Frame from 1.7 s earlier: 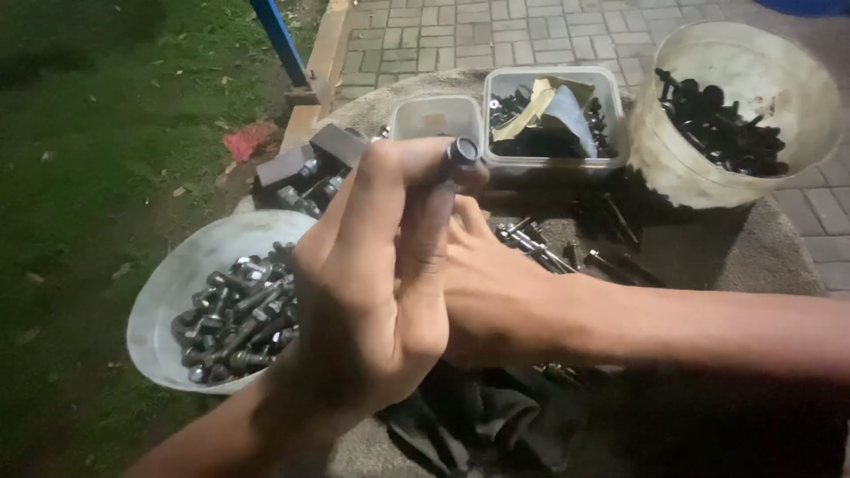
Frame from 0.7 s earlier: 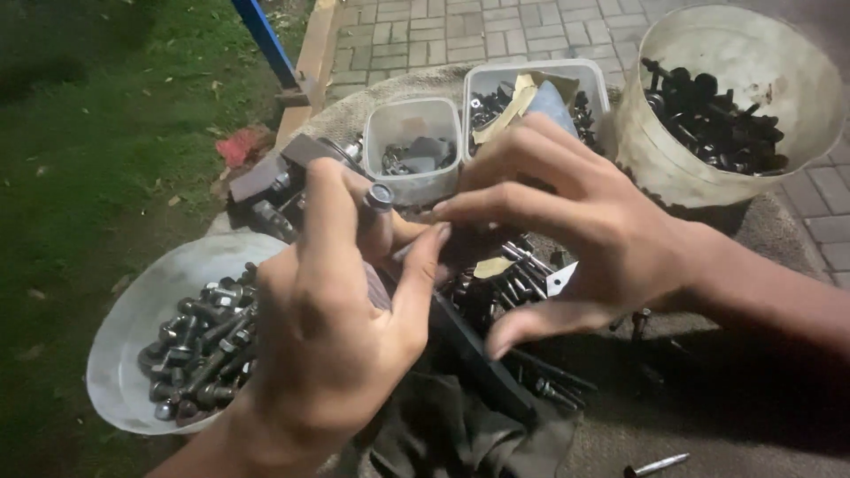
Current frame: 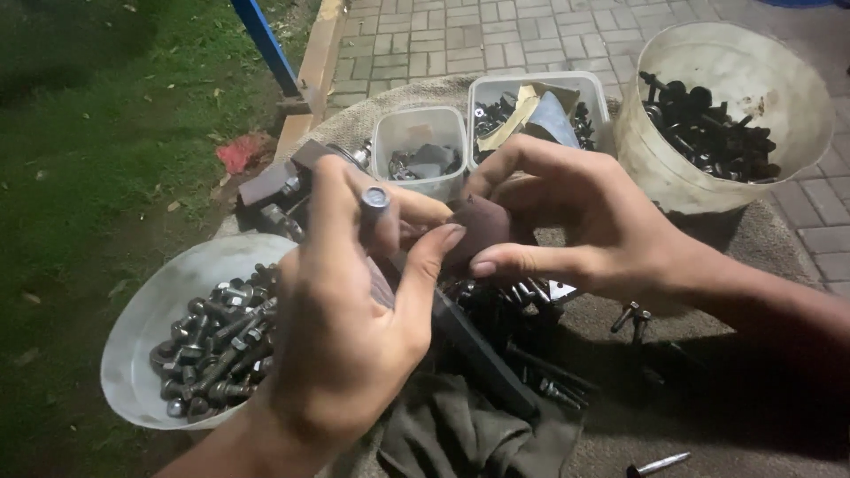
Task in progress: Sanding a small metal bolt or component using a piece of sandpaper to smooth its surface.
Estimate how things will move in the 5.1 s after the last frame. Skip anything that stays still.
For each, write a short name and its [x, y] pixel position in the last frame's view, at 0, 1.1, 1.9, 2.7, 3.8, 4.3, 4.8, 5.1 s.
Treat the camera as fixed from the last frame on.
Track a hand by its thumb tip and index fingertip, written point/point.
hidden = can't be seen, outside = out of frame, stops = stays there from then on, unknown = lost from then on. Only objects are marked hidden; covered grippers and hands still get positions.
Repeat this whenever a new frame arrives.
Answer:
small metal bolt: [375, 208] [387, 210] [441, 297] [420, 280] [427, 293] [427, 298] [437, 301] [429, 296]
maroon sandpaper sheet: [475, 232] [472, 236] [471, 211] [430, 341] [448, 338] [446, 331] [488, 247] [470, 282]
left hand: [449, 228]/[399, 218] [455, 230]/[414, 197] [445, 308]/[451, 321] [404, 299]/[432, 310] [378, 334]/[432, 307] [385, 307]/[436, 315] [390, 308]/[445, 298] [379, 316]/[434, 287]
right hand: [483, 280]/[466, 211] [470, 274]/[442, 249] [481, 231]/[445, 202] [443, 339]/[415, 317] [461, 314]/[437, 293] [451, 317]/[440, 300] [477, 244]/[462, 216] [469, 288]/[442, 254]

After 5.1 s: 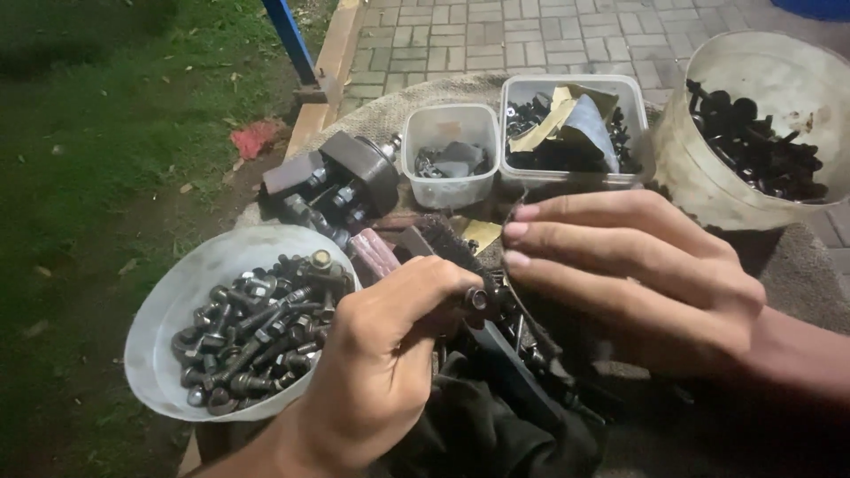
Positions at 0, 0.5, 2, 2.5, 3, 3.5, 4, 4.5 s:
maroon sandpaper sheet: [529, 292] [504, 349] [492, 333] [496, 321] [498, 337] [504, 306] [494, 333] [480, 340]
left hand: [418, 319]/[479, 292] [423, 328]/[483, 300] [419, 334]/[477, 302] [419, 323]/[475, 320] [412, 334]/[470, 296] [412, 337]/[475, 299] [443, 309]/[487, 306] [468, 325]/[488, 310]
right hand: [527, 298]/[500, 260] [540, 347]/[503, 329] [463, 325]/[471, 314] [472, 312]/[471, 318] [531, 401]/[472, 321] [505, 377]/[488, 282] [497, 446]/[467, 327] [486, 394]/[466, 364]

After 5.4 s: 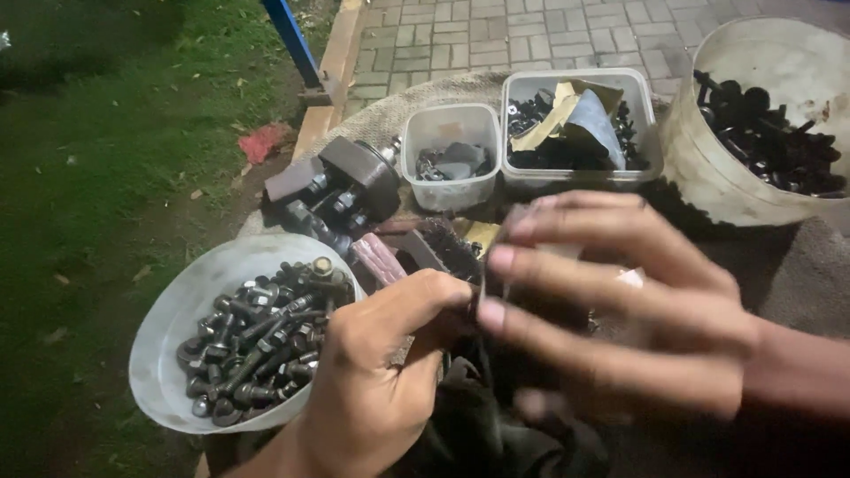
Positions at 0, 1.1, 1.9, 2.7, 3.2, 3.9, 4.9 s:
maroon sandpaper sheet: [501, 299] [518, 287] [486, 351] [487, 348] [532, 256] [550, 255] [488, 345]
left hand: [437, 317]/[474, 310] [455, 317]/[486, 306] [475, 340]/[491, 323] [485, 340]/[497, 324] [462, 321]/[487, 316] [438, 330]/[482, 314] [479, 341]/[482, 354]
right hand: [523, 412]/[479, 309] [536, 408]/[495, 291] outside/[465, 396] [525, 460]/[465, 402] [530, 330]/[516, 243] [552, 341]/[535, 235] outside/[459, 395]

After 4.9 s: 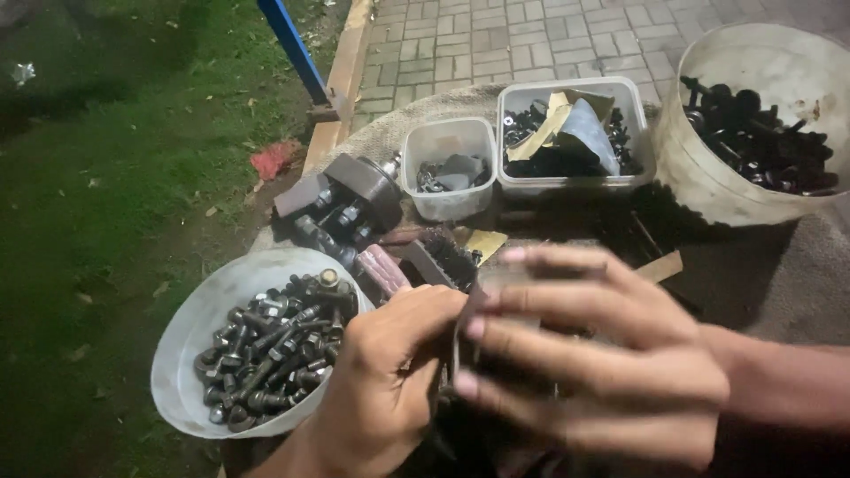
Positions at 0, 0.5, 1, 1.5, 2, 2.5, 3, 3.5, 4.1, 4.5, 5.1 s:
small metal bolt: [468, 318] [466, 318] [474, 321] hidden hidden hidden hidden hidden [480, 331] [479, 328] [475, 318]
maroon sandpaper sheet: [474, 345] [528, 227] [529, 252] [496, 313] [478, 328] [490, 306] [489, 298] [479, 326] [514, 223] [514, 217] [511, 269]
left hand: [467, 342]/[473, 355] [438, 331]/[488, 316] [470, 323]/[487, 316] [450, 330]/[473, 329] [462, 348]/[481, 334] [452, 335]/[481, 326] [439, 341]/[471, 340] [471, 348]/[485, 330] [465, 330]/[500, 329] [474, 328]/[500, 329] [481, 334]/[490, 325]
right hand: outside/[449, 393] [522, 290]/[509, 213] [533, 327]/[518, 241] [525, 428]/[480, 321] [489, 431]/[458, 349] [498, 411]/[472, 314] [500, 398]/[476, 310] [509, 427]/[457, 339] [508, 266]/[512, 220] [529, 245]/[516, 211] [500, 348]/[488, 306]

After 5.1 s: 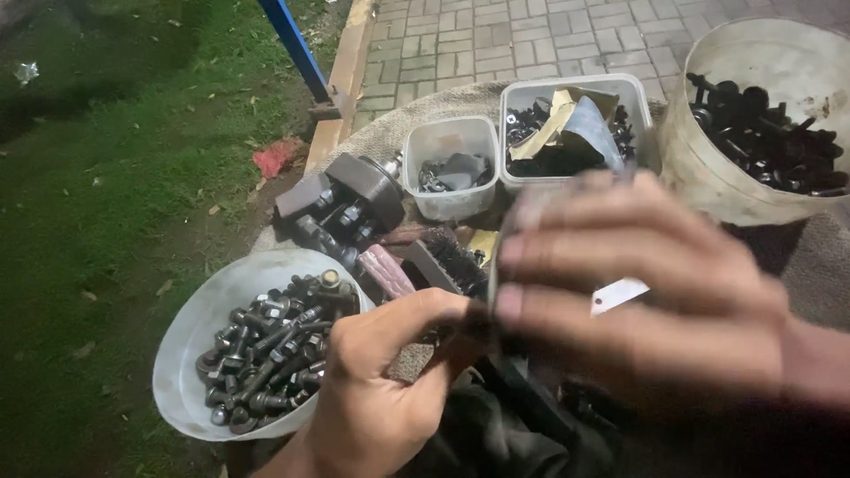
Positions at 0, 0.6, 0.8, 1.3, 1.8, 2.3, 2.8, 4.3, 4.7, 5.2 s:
small metal bolt: [475, 321] hidden hidden hidden hidden hidden hidden [476, 332] [482, 338] [490, 294]
maroon sandpaper sheet: [511, 272] [489, 316] [497, 280] [501, 268] [500, 267] [489, 280] [486, 315] [538, 182] [531, 176] [523, 227]
left hand: [481, 337]/[490, 329] [472, 349]/[487, 338] [456, 345]/[486, 337] [454, 336]/[475, 343] [464, 335]/[475, 348] [440, 344]/[474, 350] [474, 362]/[488, 338] [471, 332]/[500, 335] [466, 327]/[504, 342] [484, 302]/[498, 283]
right hand: [499, 352]/[488, 309] [517, 408]/[472, 384] [539, 347]/[476, 333] [507, 343]/[478, 315] [509, 350]/[479, 309] [511, 362]/[465, 346] [478, 398]/[460, 391] [530, 229]/[530, 197] [515, 238]/[514, 195] [527, 193]/[516, 184]

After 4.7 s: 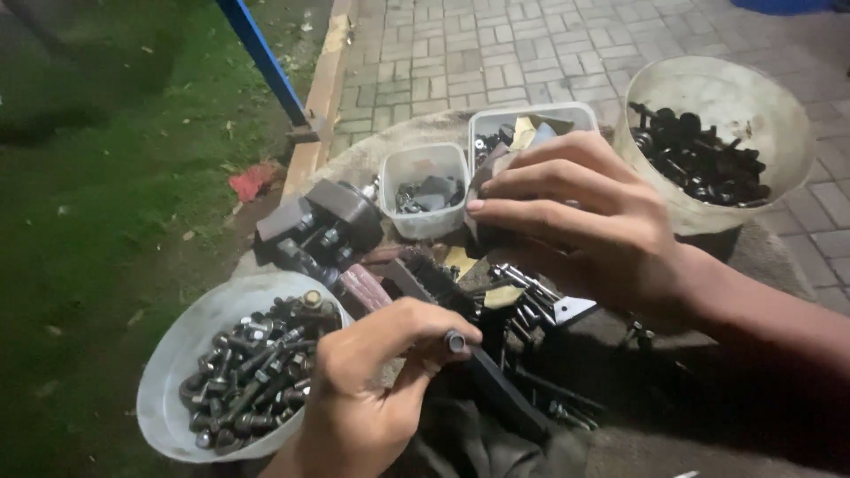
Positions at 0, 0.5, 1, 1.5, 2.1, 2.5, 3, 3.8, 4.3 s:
small metal bolt: [453, 344] [459, 304] [468, 298] [462, 303] [480, 285] [439, 288] [445, 287] [463, 288] [457, 288]
maroon sandpaper sheet: [489, 199] [487, 245] [501, 260] [475, 257] [466, 239] stops
small yellow sandpaper scrap: [458, 262] [458, 262] [458, 262] [458, 262] hidden hidden hidden [527, 304] [529, 322]
left hand: [439, 335]/[472, 346] [454, 312]/[466, 294] [457, 309]/[472, 272] [463, 312]/[463, 295] [475, 296]/[470, 275] [416, 290]/[434, 279] [433, 293]/[449, 272] [450, 295]/[462, 274] [452, 293]/[456, 273]
right hand: [480, 253]/[475, 215] [489, 213]/[479, 205] [522, 289]/[520, 281] [518, 311]/[477, 253] [514, 237]/[501, 229] [508, 238]/[513, 217] [517, 279]/[514, 252] [491, 289]/[489, 279] [484, 315]/[482, 308]

